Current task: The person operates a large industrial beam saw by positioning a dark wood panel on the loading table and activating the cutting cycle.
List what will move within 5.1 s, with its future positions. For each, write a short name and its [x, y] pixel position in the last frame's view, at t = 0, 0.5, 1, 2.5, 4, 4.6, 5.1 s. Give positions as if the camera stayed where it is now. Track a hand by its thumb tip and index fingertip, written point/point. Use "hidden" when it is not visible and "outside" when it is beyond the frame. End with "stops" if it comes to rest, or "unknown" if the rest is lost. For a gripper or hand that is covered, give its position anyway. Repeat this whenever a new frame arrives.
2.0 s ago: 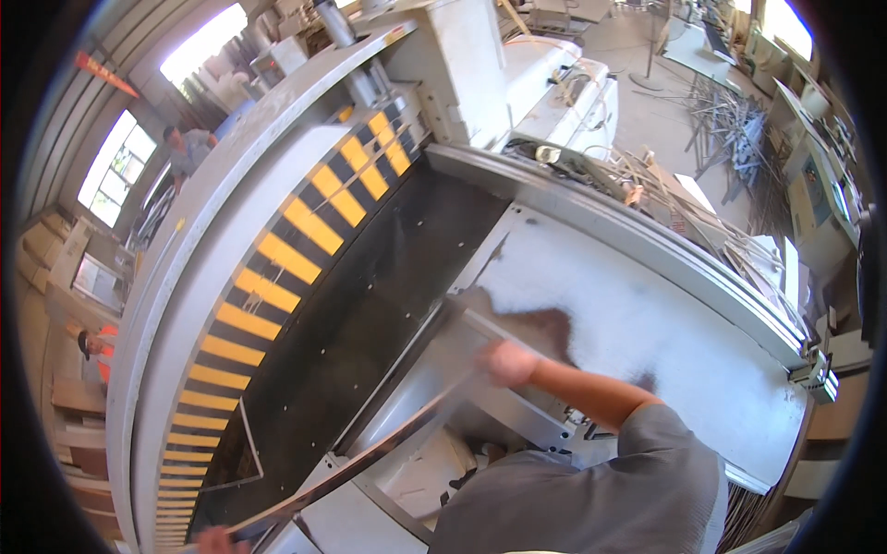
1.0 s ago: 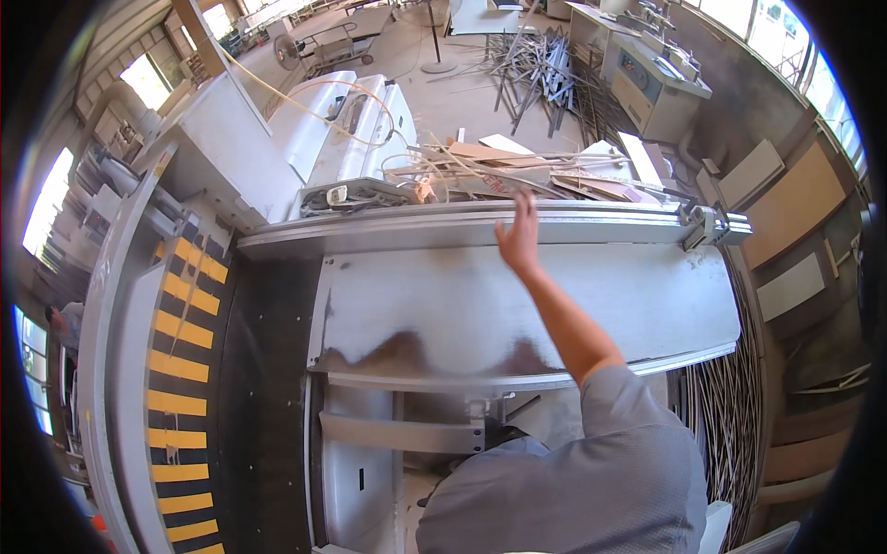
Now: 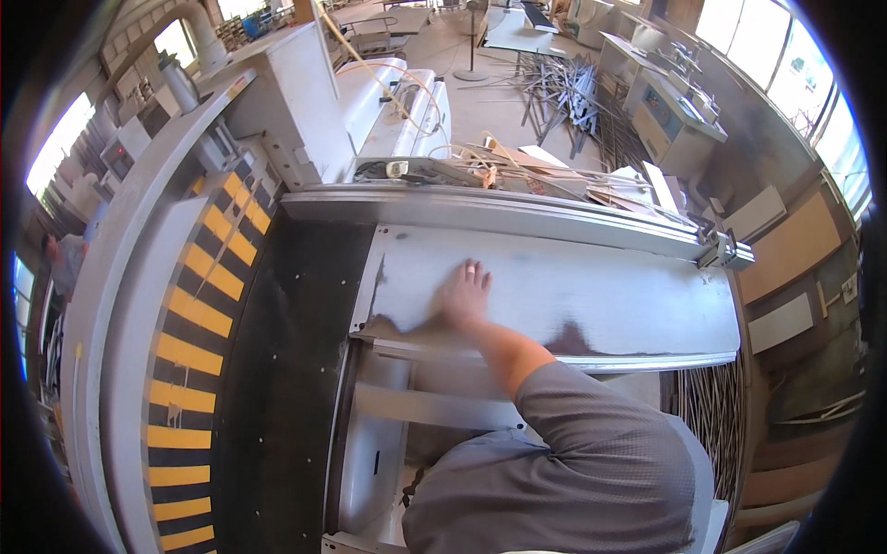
dark wood panel with TRX print: hidden hidden hidden [308, 520] [332, 461] [324, 429] [281, 422]
left hand: outside outside outside outside outside [436, 524]/[395, 515] [351, 502]/[313, 492]
right hand: [447, 286]/[467, 262] [460, 278]/[476, 253] [460, 279]/[472, 256] [400, 363]/[396, 356] [453, 422]/[462, 427] [408, 401]/[391, 376] [347, 370]/[334, 342]

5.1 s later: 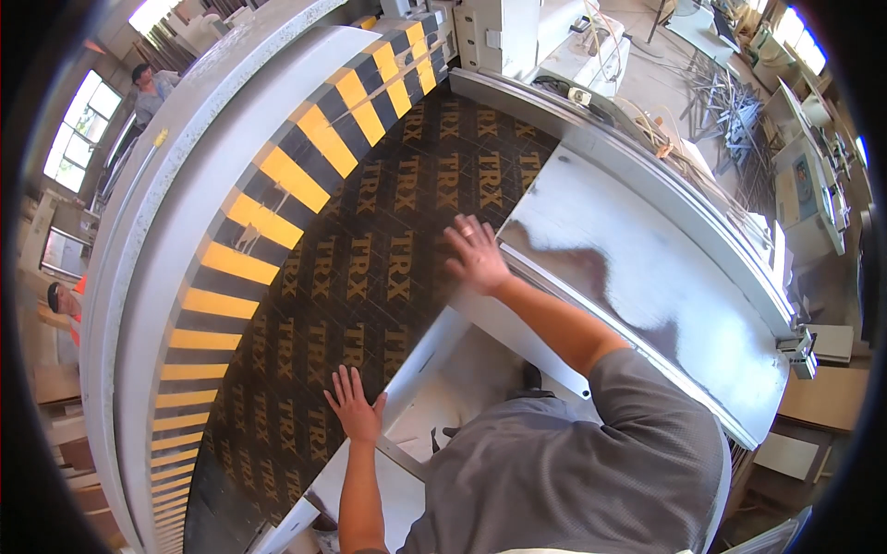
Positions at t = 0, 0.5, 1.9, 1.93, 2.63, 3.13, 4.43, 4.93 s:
dark wood panel with TRX print: [349, 284] [338, 237] [309, 251] [303, 255] [281, 282] [281, 282] [281, 282] hidden
left hand: [386, 393]/[354, 367] [317, 330]/[292, 307] [280, 289]/[266, 289] [279, 290]/[264, 290] [313, 413]/[298, 411] [316, 460]/[303, 467] stops
right hand: [456, 261]/[457, 228] [507, 223]/[524, 199] [508, 225]/[526, 199] [506, 226]/[524, 199] [517, 225]/[535, 201] [563, 226]/[582, 205] [583, 213]/[606, 204] [583, 214]/[606, 208]

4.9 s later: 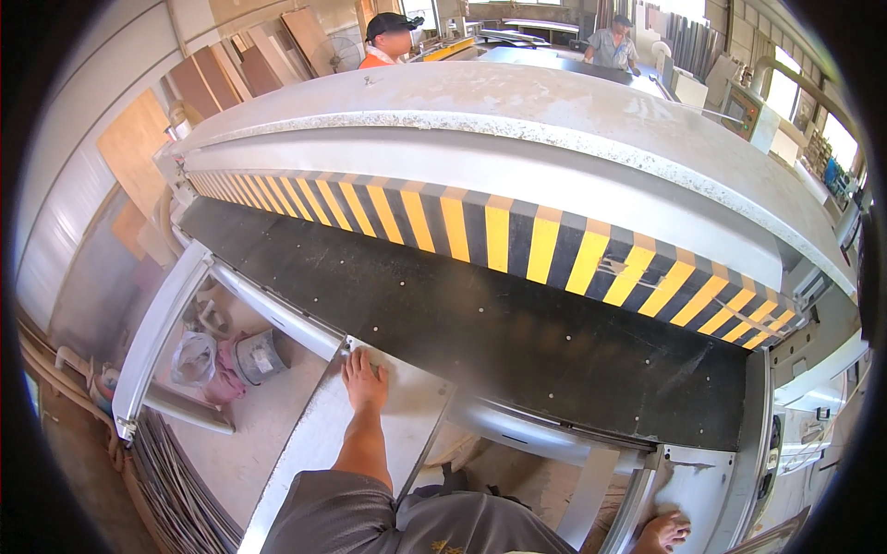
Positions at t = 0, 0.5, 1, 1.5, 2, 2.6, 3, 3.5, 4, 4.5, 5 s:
thin metal rod with yellow tip: [573, 94] [573, 94] [573, 94] [573, 94] [467, 77] [461, 49] [449, 49] [460, 55] stops
right hand: [674, 513]/[683, 527] [685, 508]/[697, 522] [688, 512]/[703, 525] [693, 513]/[704, 527] [693, 511]/[705, 525] [690, 511]/[703, 524] stops

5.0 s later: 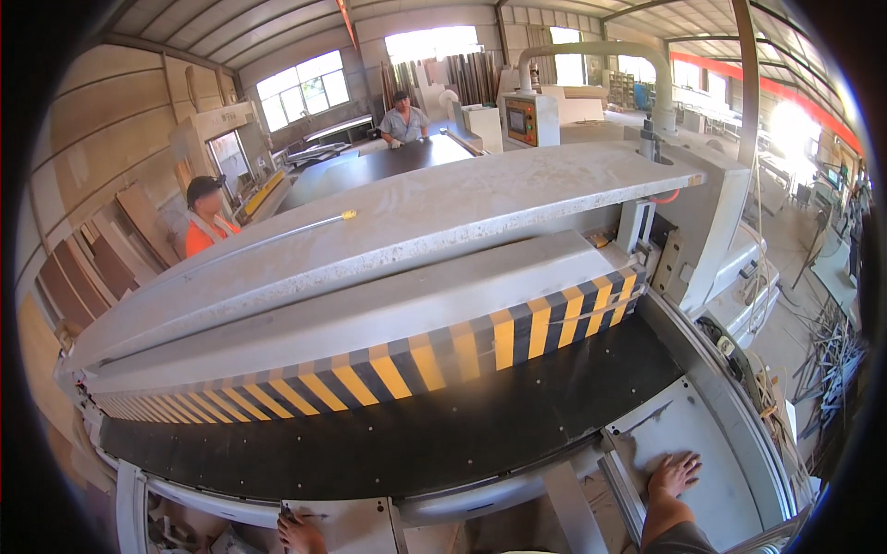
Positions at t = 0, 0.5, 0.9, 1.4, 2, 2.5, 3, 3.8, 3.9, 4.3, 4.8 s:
thin dark offcut strip: hidden hidden hidden hidden hidden hidden hidden [459, 369] [454, 373] [463, 458] [498, 527]
left hand: [296, 510]/[281, 512] [296, 507]/[284, 510] [297, 512]/[280, 513] [296, 511]/[280, 513] [294, 512]/[275, 513] [295, 514]/[276, 516] [302, 506]/[283, 502] [475, 369]/[454, 355] [471, 378]/[451, 363] [421, 480]/[406, 454] [385, 543]/[380, 532]

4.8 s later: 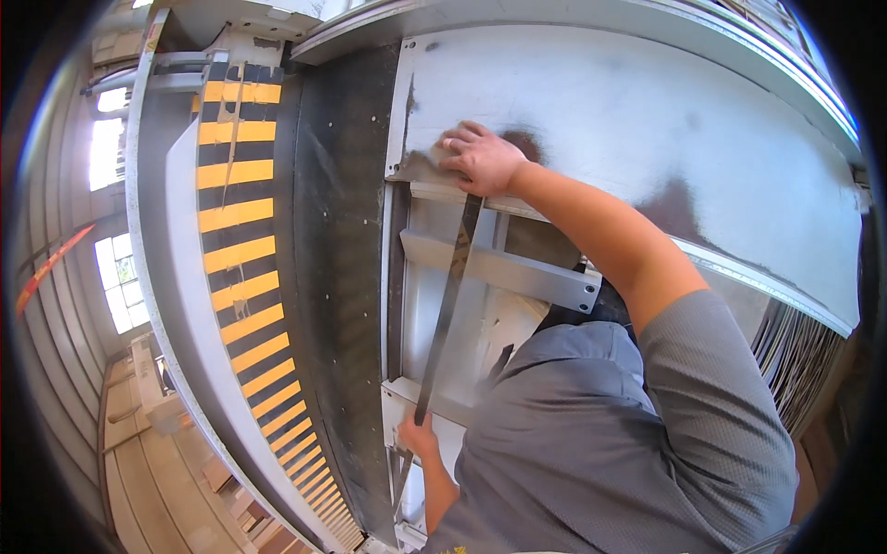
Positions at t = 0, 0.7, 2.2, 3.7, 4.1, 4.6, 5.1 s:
thin dark offcut strip: [441, 332] [313, 456] hidden hidden hidden hidden hidden
left hand: [431, 414]/[419, 411] [173, 530]/[154, 535] [418, 151]/[397, 125] [349, 130]/[331, 126] [344, 122]/[324, 121] [355, 152]/[335, 143] [470, 382]/[447, 370]
right hand: [456, 181]/[444, 164] [476, 350]/[476, 335] [668, 91]/[692, 67] [686, 103]/[696, 77] [674, 98]/[687, 70] [675, 98]/[689, 72] [653, 88]/[666, 54]

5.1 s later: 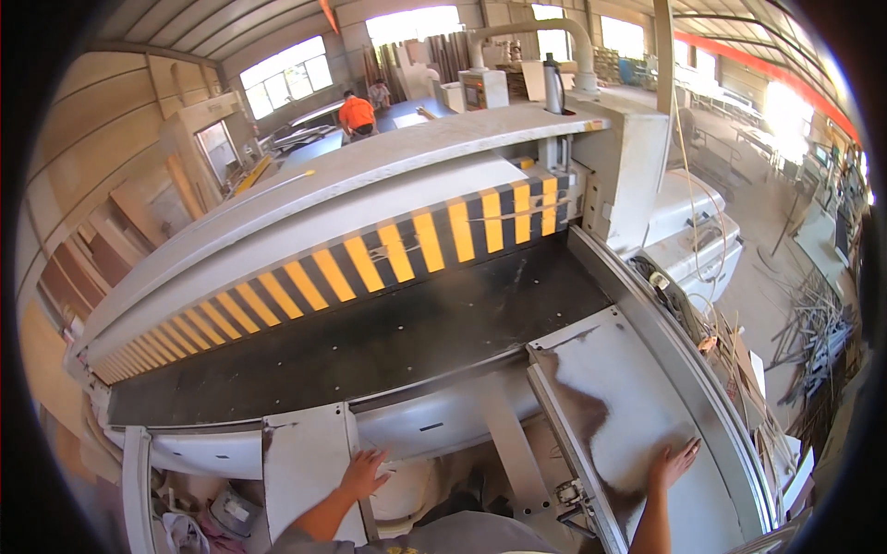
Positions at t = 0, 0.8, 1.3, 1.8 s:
left hand: [386, 474]/[385, 451] [381, 491]/[373, 480] outside unknown
right hand: [671, 447]/[696, 437] [657, 527]/[683, 512] [642, 529]/[663, 507] outside

